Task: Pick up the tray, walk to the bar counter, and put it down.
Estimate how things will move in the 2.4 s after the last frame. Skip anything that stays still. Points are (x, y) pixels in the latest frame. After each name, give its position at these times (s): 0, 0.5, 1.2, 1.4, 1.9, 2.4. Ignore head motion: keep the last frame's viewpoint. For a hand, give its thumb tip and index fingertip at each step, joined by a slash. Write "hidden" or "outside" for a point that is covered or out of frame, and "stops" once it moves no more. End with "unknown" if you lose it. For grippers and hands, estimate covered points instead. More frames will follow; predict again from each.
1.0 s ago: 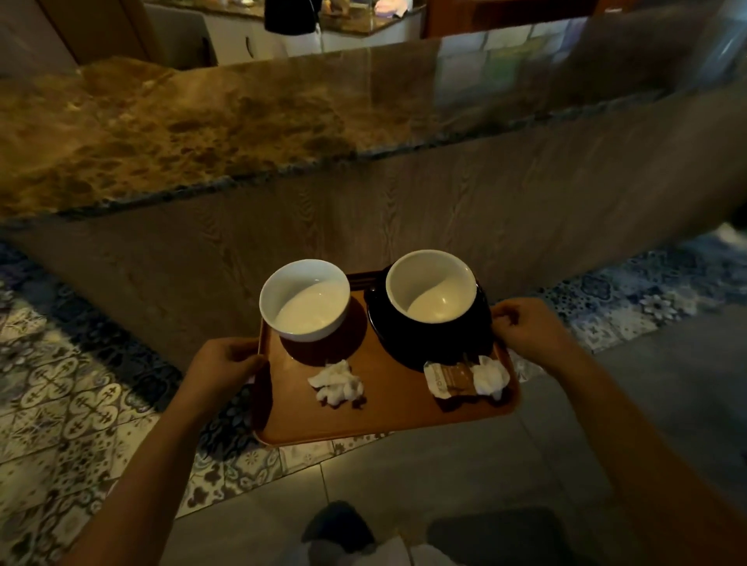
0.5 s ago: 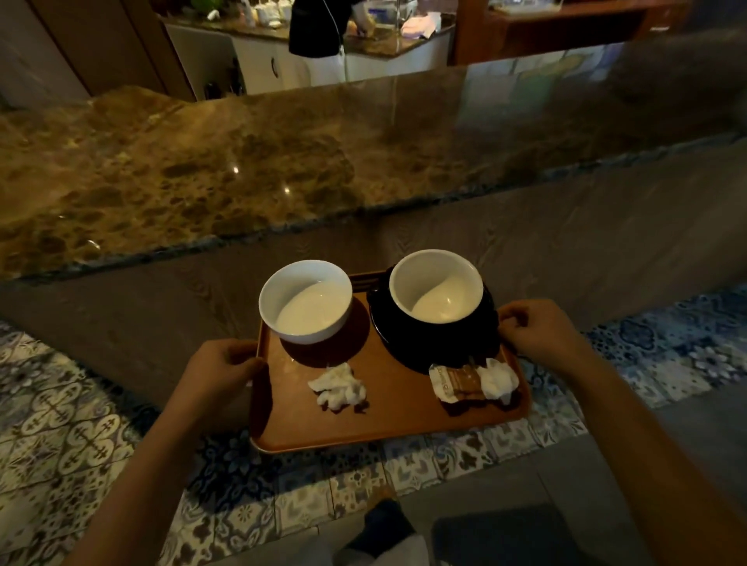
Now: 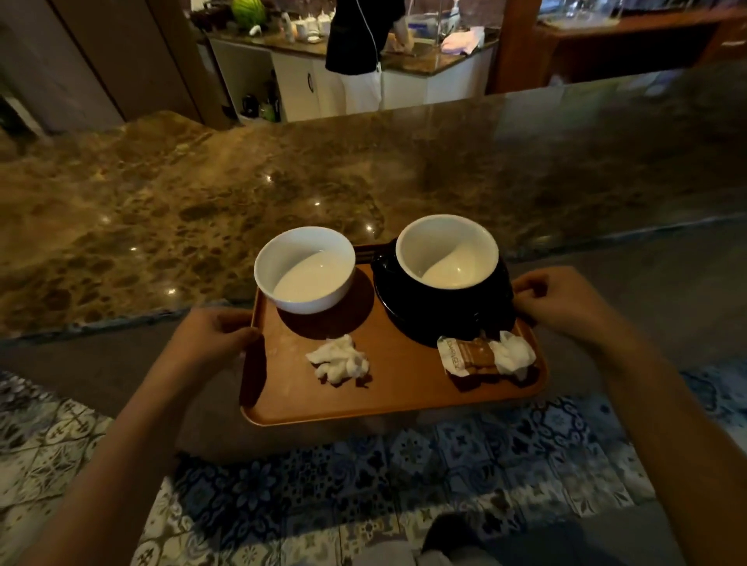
brown serving tray with dishes: (391, 333) (388, 239) (371, 187) (370, 189) (367, 187) (365, 182)
left hand: (256, 330)/(272, 318) (280, 245)/(288, 238) (289, 197)/(297, 192) (289, 198)/(296, 199) (291, 199)/(289, 194) (289, 198)/(290, 192)
right hand: (514, 303)/(501, 304) (478, 210)/(472, 212) (440, 165)/(434, 169) (434, 165)/(431, 170) (430, 168)/(429, 166) (436, 166)/(425, 164)

